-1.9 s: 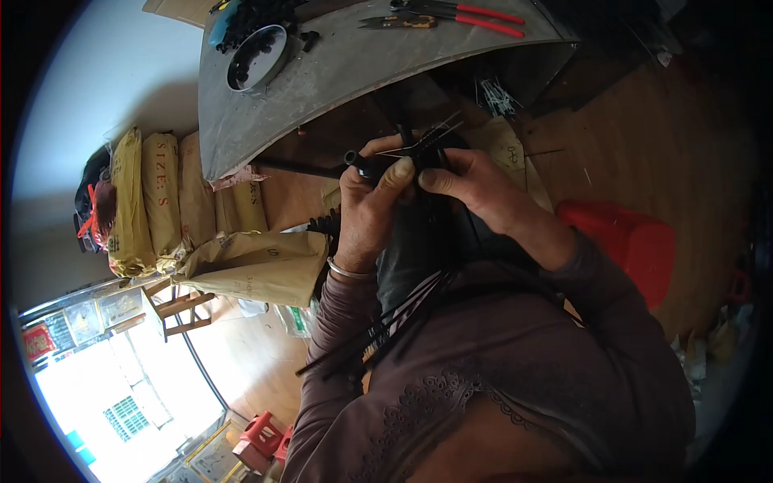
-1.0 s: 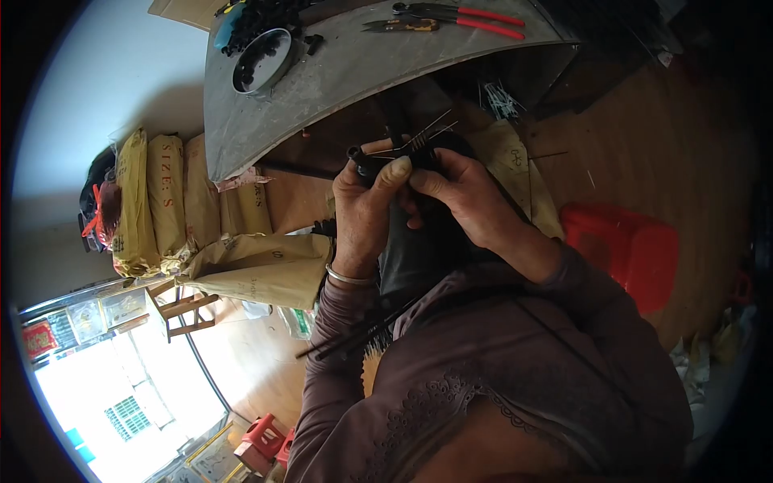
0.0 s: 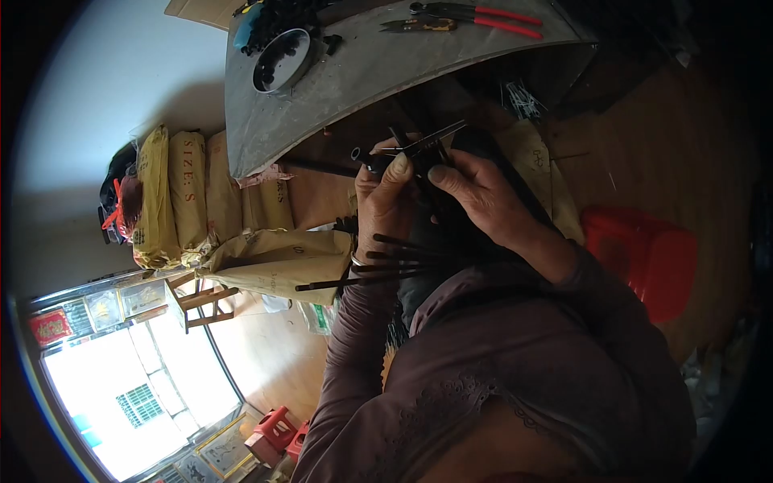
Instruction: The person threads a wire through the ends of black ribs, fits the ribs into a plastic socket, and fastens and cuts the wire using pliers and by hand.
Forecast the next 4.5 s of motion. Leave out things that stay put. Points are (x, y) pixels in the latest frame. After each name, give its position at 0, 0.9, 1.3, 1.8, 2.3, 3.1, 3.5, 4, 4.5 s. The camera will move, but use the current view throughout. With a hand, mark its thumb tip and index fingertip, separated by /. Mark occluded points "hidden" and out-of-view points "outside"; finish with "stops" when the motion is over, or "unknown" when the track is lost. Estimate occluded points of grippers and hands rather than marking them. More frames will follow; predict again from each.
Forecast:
bundle of black ribs: (447, 222) (451, 223) (452, 222) (456, 213) (446, 210) (418, 223) (412, 226) (414, 226) (419, 225)
black plastic socket: (370, 159) (371, 149) (372, 148) (338, 134) (365, 89) (361, 104) (356, 103) (364, 100) (364, 103)
thin metal wire: (425, 140) (425, 127) (416, 126) (415, 130) (416, 126) (391, 139) (392, 137) stops
left hand: (403, 159)/(405, 137) (409, 147)/(414, 142) (400, 144)/(408, 138) (349, 125)/(378, 117) (345, 82)/(397, 78) (362, 112)/(375, 92) (370, 106)/(378, 89) (356, 101)/(383, 89) (357, 102)/(384, 91)
right hand: (432, 170)/(430, 181) (422, 165)/(403, 160) (418, 161)/(402, 157) (425, 153)/(409, 145) (421, 153)/(406, 145) (397, 161)/(389, 161) stops

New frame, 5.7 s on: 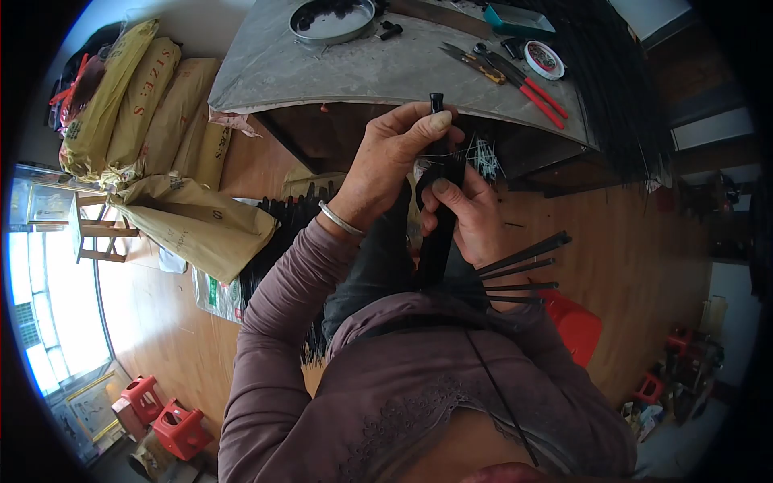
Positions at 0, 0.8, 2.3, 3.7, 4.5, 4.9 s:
bundle of black ribs: (435, 245) (449, 239) (468, 242) (465, 247) (465, 247) (473, 251)
black plastic socket: (437, 116) (447, 121) (467, 130) (458, 135) (460, 138) (461, 150)
thin metal wire: (444, 156) (450, 154) (476, 164) (471, 172) (472, 177) (474, 186)
left hand: (443, 116)/(453, 114) (413, 142)/(414, 135) (474, 177)/(467, 150) (455, 187)/(460, 152) (461, 191)/(458, 159) (464, 210)/(462, 176)
right hand: (440, 178)/(430, 172) (449, 177)/(441, 178) (467, 190)/(462, 172) (464, 197)/(445, 192) (468, 197)/(452, 201) (473, 206)/(456, 203)

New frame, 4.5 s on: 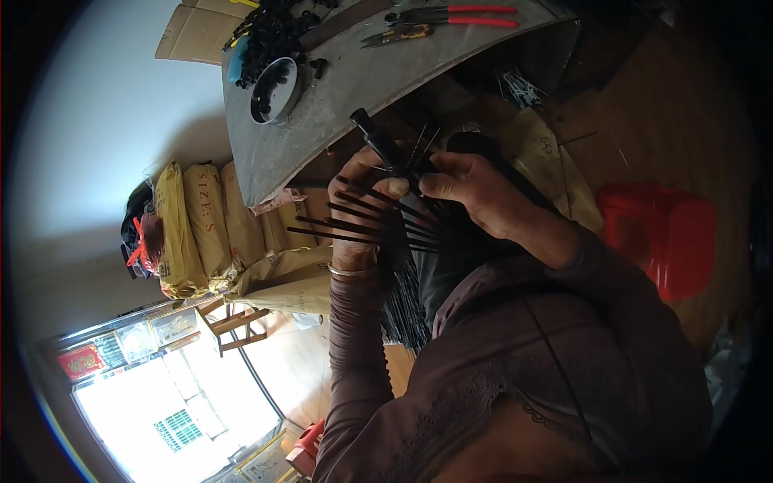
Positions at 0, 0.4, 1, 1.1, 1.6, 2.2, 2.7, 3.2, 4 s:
bundle of black ribs: (447, 225) (453, 226) (458, 230) (460, 230) (458, 226) (461, 190) (470, 188) (469, 179) (436, 176)
black plastic socket: (377, 138) (380, 149) (382, 147) (381, 148) (391, 151) (408, 96) (424, 82) (428, 75) (390, 85)
thin metal wire: (414, 159) (417, 168) (424, 163) (424, 163) (429, 159) hidden hidden hidden (425, 104)
left hand: (403, 183)/(391, 153) (412, 199)/(397, 168) (409, 199)/(394, 158) (414, 197)/(399, 156) (419, 199)/(407, 148) (352, 230)/(356, 166) (485, 327)/(505, 279) (501, 257)/(496, 247) (408, 112)/(404, 110)
right hand: (419, 181)/(418, 188) (427, 186)/(419, 189) (430, 199)/(432, 196) (431, 200)/(430, 196) (434, 194)/(409, 175) (434, 145)/(420, 139) (447, 127)/(436, 125) (447, 118)/(438, 114) (415, 130)/(407, 114)

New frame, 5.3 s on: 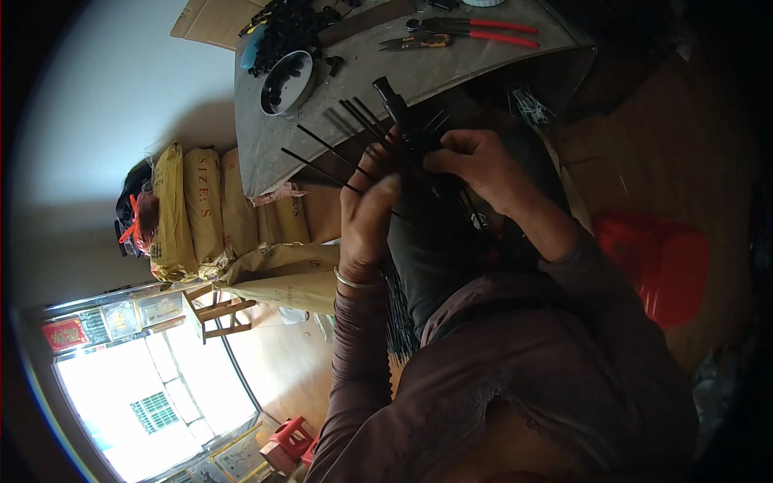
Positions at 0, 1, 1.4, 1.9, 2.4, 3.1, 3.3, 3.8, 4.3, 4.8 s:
bundle of black ribs: (440, 196) (436, 205) (436, 213) (431, 215) (433, 215) (430, 214) (430, 215) (432, 220) (427, 227) (419, 214)
black plastic socket: (395, 106) (383, 116) (377, 130) (374, 130) (378, 136) (376, 132) (379, 128) (382, 134) (380, 139) (366, 131)
thin metal wire: (428, 128) (420, 141) (414, 149) (412, 150) (417, 155) (413, 160) (414, 153) (419, 161) (418, 168) (400, 157)
left hand: (388, 170)/(394, 134) (404, 161)/(392, 138) (408, 163)/(397, 143) (394, 168)/(390, 147) (392, 168)/(397, 149) (390, 165)/(410, 149) (387, 162)/(406, 145) (389, 169)/(410, 151) (387, 179)/(403, 156) (371, 165)/(400, 154)
right hand: (426, 162)/(433, 168) (413, 170)/(426, 179) (410, 183)/(423, 188) (407, 182)/(423, 189) (411, 185)/(431, 185) (405, 188)/(421, 171) (410, 183)/(423, 168) (411, 191)/(422, 170) (409, 197)/(397, 159) (397, 184)/(393, 150)

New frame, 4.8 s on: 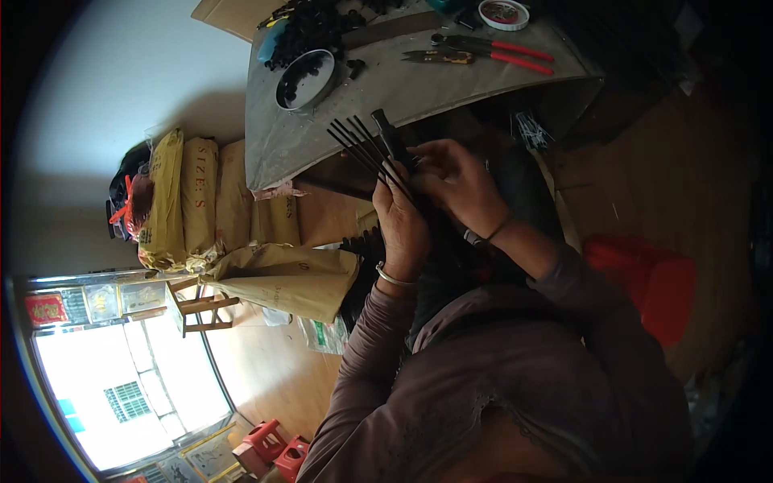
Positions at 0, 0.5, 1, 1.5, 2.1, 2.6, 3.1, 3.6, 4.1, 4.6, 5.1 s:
bundle of black ribs: (432, 220) (436, 222) (440, 223) (423, 218) (429, 226) (430, 231) (444, 234) (441, 232) (445, 237) (440, 239) (441, 233)
black plastic socket: (390, 134) (393, 133) (400, 138) (381, 134) (385, 134) (394, 136) (414, 134) (409, 135) (413, 137) (406, 142) (406, 136)
thin metal wire: (420, 163) (424, 165) (433, 171) (412, 166) (413, 171) (418, 174) (435, 170) (432, 168) (438, 174) (430, 178) (430, 171)
red-handled pliers: (492, 50) (492, 50) (492, 50) (488, 47) (493, 169) (501, 209) (520, 219) (517, 226) (519, 233) (512, 229) (508, 222)
left hand: (392, 168)/(419, 160) (391, 162)/(418, 155) (395, 165)/(422, 154) (375, 162)/(409, 153) (376, 162)/(410, 152) (384, 167)/(418, 161) (404, 171)/(432, 162) (387, 170)/(429, 163) (400, 171)/(433, 170) (393, 180)/(439, 173) (391, 170)/(438, 169)
right hand: (415, 188)/(412, 157) (432, 171)/(432, 173) (444, 163)/(443, 178) (496, 56)/(508, 49) (516, 179)/(516, 161) (517, 237)/(519, 221) (526, 235)/(526, 238) (538, 246)/(516, 241) (542, 245)/(533, 257) (518, 243)/(505, 265) (506, 239)/(518, 257)

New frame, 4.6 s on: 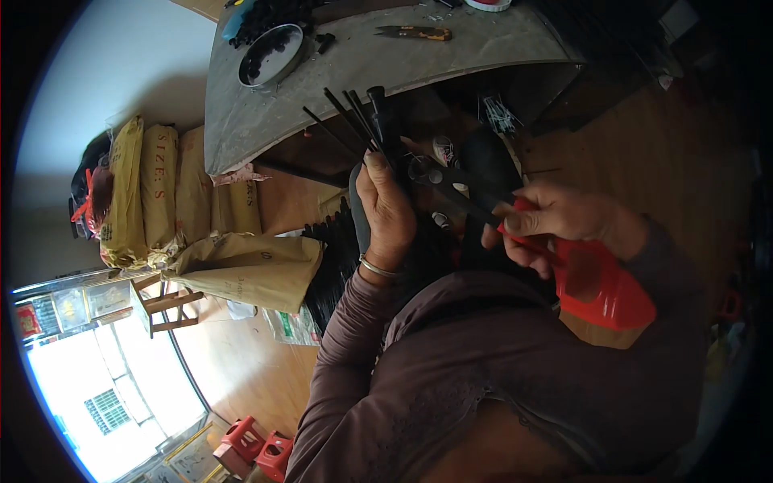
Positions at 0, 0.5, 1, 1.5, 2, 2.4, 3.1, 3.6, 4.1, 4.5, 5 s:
bundle of black ribs: (418, 220) (419, 213) (427, 213) (414, 208) (415, 211) (420, 206) (429, 206) (434, 217) (436, 207) (428, 213) (427, 214)
black plastic socket: (382, 114) (382, 107) (387, 105) (380, 106) (396, 113) (383, 105) (389, 109) (404, 115) (397, 117) (393, 124) (405, 115)
thin metal wire: (407, 153) (407, 146) (416, 146) (410, 142) (413, 158) (408, 143) (416, 144) (429, 160) (425, 154) hidden hidden
red-handled pliers: (498, 208) (491, 200) (511, 159) (512, 122) (493, 143) (500, 143) (510, 159) (543, 209) (520, 209) (520, 213) (515, 214)
left hand: (368, 154)/(416, 149) (365, 144)/(414, 144) (371, 143)/(416, 139) (365, 135)/(414, 140) (362, 133)/(417, 147) (359, 132)/(415, 140) (370, 133)/(415, 138) (394, 133)/(424, 145) (363, 131)/(431, 144) (358, 155)/(420, 149) (386, 149)/(427, 148)
right hand: (506, 223)/(489, 247) (491, 219)/(502, 238) (518, 181)/(527, 163) (545, 126)/(543, 109) (514, 144)/(512, 131) (514, 159)/(515, 139) (525, 183)/(522, 164) (548, 249)/(516, 236) (524, 247)/(508, 244) (536, 234)/(514, 235) (535, 233)/(524, 232)

